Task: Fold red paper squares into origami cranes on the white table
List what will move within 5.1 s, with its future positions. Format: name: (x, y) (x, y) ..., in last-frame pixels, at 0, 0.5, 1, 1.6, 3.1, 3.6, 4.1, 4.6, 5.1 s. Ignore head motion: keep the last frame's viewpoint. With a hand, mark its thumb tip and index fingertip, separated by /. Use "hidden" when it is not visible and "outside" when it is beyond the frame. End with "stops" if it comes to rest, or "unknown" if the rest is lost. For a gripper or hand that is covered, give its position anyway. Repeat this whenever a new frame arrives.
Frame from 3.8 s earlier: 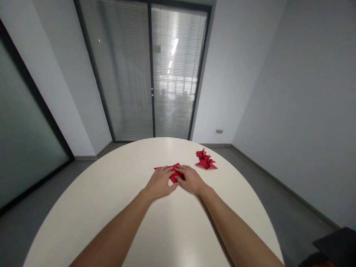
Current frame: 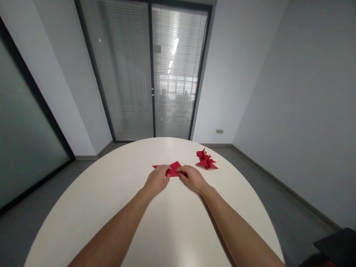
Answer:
right hand: (181, 175)/(175, 172) (180, 175)/(175, 175) (178, 177)/(174, 180) (177, 178)/(180, 184) (178, 175)/(175, 163) (175, 179)/(170, 170) (177, 176)/(171, 169) (178, 179)/(174, 167) (176, 178)/(172, 169)

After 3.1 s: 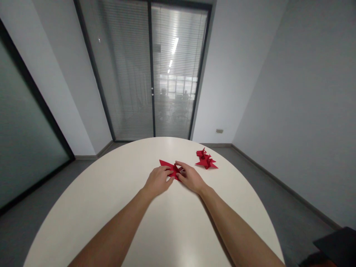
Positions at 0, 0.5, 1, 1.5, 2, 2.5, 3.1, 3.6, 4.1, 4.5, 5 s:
left hand: (173, 176)/(175, 174) (171, 175)/(174, 168) (172, 176)/(175, 170) (173, 178)/(177, 172) (172, 177)/(176, 172) (170, 174)/(171, 168) (169, 174)/(169, 168) (169, 175)/(169, 168) (170, 176)/(172, 169) (170, 175)/(174, 169) (171, 173)/(172, 173)
right hand: (178, 175)/(175, 163) (175, 178)/(170, 170) (177, 176)/(171, 169) (177, 178)/(174, 167) (176, 178)/(171, 169) (177, 178)/(168, 173) (178, 176)/(178, 183) (175, 180)/(171, 182) (175, 177)/(171, 174) (176, 177)/(169, 170) (181, 177)/(171, 168)

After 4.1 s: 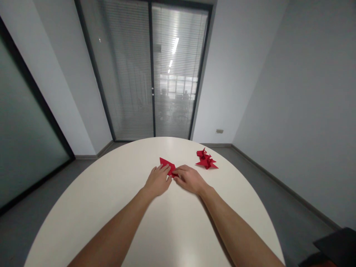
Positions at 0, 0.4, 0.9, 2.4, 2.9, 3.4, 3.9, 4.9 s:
partly folded red origami paper: (170, 168) (172, 171) (173, 172) (175, 173) (175, 174) stops
left hand: (170, 176)/(172, 169) (171, 175)/(174, 169) (171, 173)/(173, 173) (172, 176)/(171, 176) (170, 170)/(171, 171) (167, 175)/(174, 168) (169, 174)/(174, 169) (167, 168)/(169, 167)
right hand: (175, 177)/(171, 174) (176, 177)/(170, 170) (182, 177)/(172, 168) (183, 168)/(180, 167) (181, 172)/(180, 168) (184, 173)/(182, 170) (182, 172)/(181, 169) (178, 173)/(176, 164)

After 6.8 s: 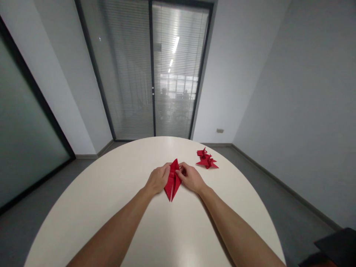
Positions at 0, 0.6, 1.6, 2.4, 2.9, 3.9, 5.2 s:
left hand: (170, 166)/(175, 166) (167, 167)/(173, 173) (174, 172)/(174, 176) (171, 177)/(175, 166) (172, 175)/(175, 166) (168, 174)/(171, 167) (169, 173)/(174, 172)
right hand: (177, 170)/(177, 171) (181, 165)/(181, 170) (179, 165)/(180, 170) (171, 177)/(177, 161) (175, 175)/(175, 168) (179, 173)/(177, 167) (178, 174)/(177, 167)

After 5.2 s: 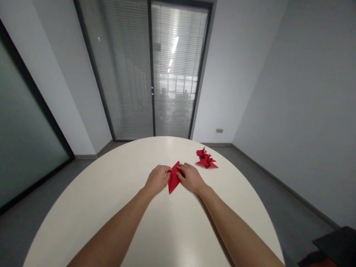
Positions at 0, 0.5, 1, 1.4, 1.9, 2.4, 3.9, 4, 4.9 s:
partly folded red origami paper: (174, 177) (175, 175) (174, 174) (175, 175) (175, 172) (175, 172) (177, 166) (177, 166) (167, 168)
left hand: (168, 173)/(173, 171) (170, 174)/(173, 171) (168, 174)/(172, 169) (171, 176)/(174, 173) (176, 177)/(176, 179) (173, 176)/(175, 178) (177, 180)/(178, 183) (176, 180)/(179, 183) (172, 175)/(175, 173)
right hand: (178, 173)/(176, 167) (182, 173)/(179, 168) (180, 178)/(175, 171) (181, 179)/(174, 179) (182, 175)/(176, 175) (182, 174)/(176, 172) (180, 173)/(177, 168) (180, 173)/(177, 168) (177, 175)/(172, 174)

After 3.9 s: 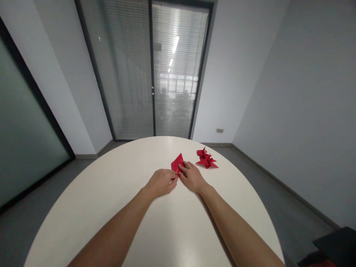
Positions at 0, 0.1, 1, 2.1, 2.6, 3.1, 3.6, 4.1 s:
partly folded red origami paper: (177, 166) (177, 166) (168, 168) (164, 167) (165, 169) (166, 170) stops
left hand: (178, 180)/(179, 183) (177, 180)/(179, 183) (172, 175)/(176, 173) (170, 173)/(171, 169) (172, 173)/(173, 173) (168, 171)/(170, 174) (169, 172)/(174, 173) (173, 174)/(177, 172)
right hand: (180, 173)/(177, 167) (180, 172)/(178, 168) (178, 175)/(172, 173) (179, 175)/(177, 177) (177, 175)/(176, 177) (179, 176)/(173, 174) stops

